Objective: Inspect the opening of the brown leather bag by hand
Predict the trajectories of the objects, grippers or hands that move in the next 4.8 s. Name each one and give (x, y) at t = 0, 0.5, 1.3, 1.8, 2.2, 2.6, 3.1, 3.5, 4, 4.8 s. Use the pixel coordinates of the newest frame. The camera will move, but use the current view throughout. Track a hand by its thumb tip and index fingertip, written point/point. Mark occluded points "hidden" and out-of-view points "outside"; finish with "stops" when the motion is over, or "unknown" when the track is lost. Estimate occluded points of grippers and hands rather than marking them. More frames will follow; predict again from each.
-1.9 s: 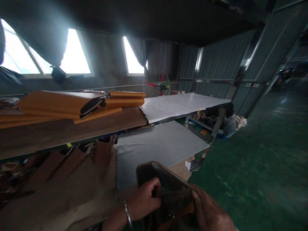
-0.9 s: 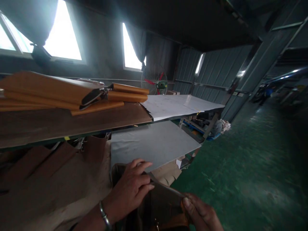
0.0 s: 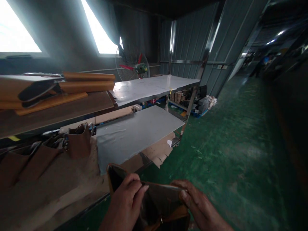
brown leather bag: (152, 204) (144, 197) (152, 178) (154, 189) (157, 189) (159, 187) (160, 181) (166, 183) (169, 183) (171, 161)
left hand: (145, 185)/(145, 194) (142, 177)/(143, 184) (143, 178)/(144, 185) (146, 165)/(141, 176) (149, 165)/(145, 175) (148, 164)/(145, 172) (145, 157)/(140, 166) (150, 154)/(146, 161) (153, 154)/(154, 154) (159, 140)/(155, 145)
right hand: (183, 192)/(172, 187) (172, 193)/(165, 192) (169, 169)/(166, 175) (172, 177)/(163, 173) (174, 181)/(165, 176) (181, 179)/(170, 175) (189, 176)/(178, 171) (192, 177)/(181, 171) (196, 174)/(183, 171) (204, 158)/(193, 152)

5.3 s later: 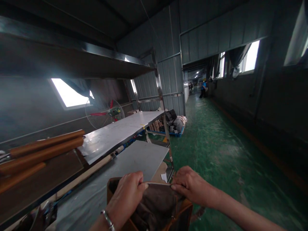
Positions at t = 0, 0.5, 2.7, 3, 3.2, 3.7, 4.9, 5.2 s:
brown leather bag: (154, 207) (152, 210) (153, 189) (159, 205) (151, 215) (156, 216) (160, 227) outside
left hand: (143, 184)/(140, 190) (147, 185)/(145, 185) unknown
right hand: (172, 186)/(177, 193) (163, 196)/(174, 203) (175, 193)/(179, 199) (171, 188)/(177, 196) (168, 196)/(181, 206) (167, 199)/(183, 207) (170, 205)/(186, 212) (173, 207)/(191, 210)

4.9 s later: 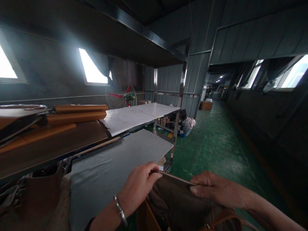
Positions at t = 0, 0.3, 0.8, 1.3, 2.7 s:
brown leather bag: (178, 205) (180, 209) (185, 207) (192, 207) (182, 190)
left hand: (161, 174)/(162, 175) (161, 175)/(161, 180) (166, 176)/(164, 186) (173, 173)/(171, 181) (169, 163)/(166, 169)
right hand: (193, 191)/(204, 202) (196, 193)/(209, 202) (198, 193)/(207, 201) (189, 187)/(196, 195) (183, 175)/(179, 168)

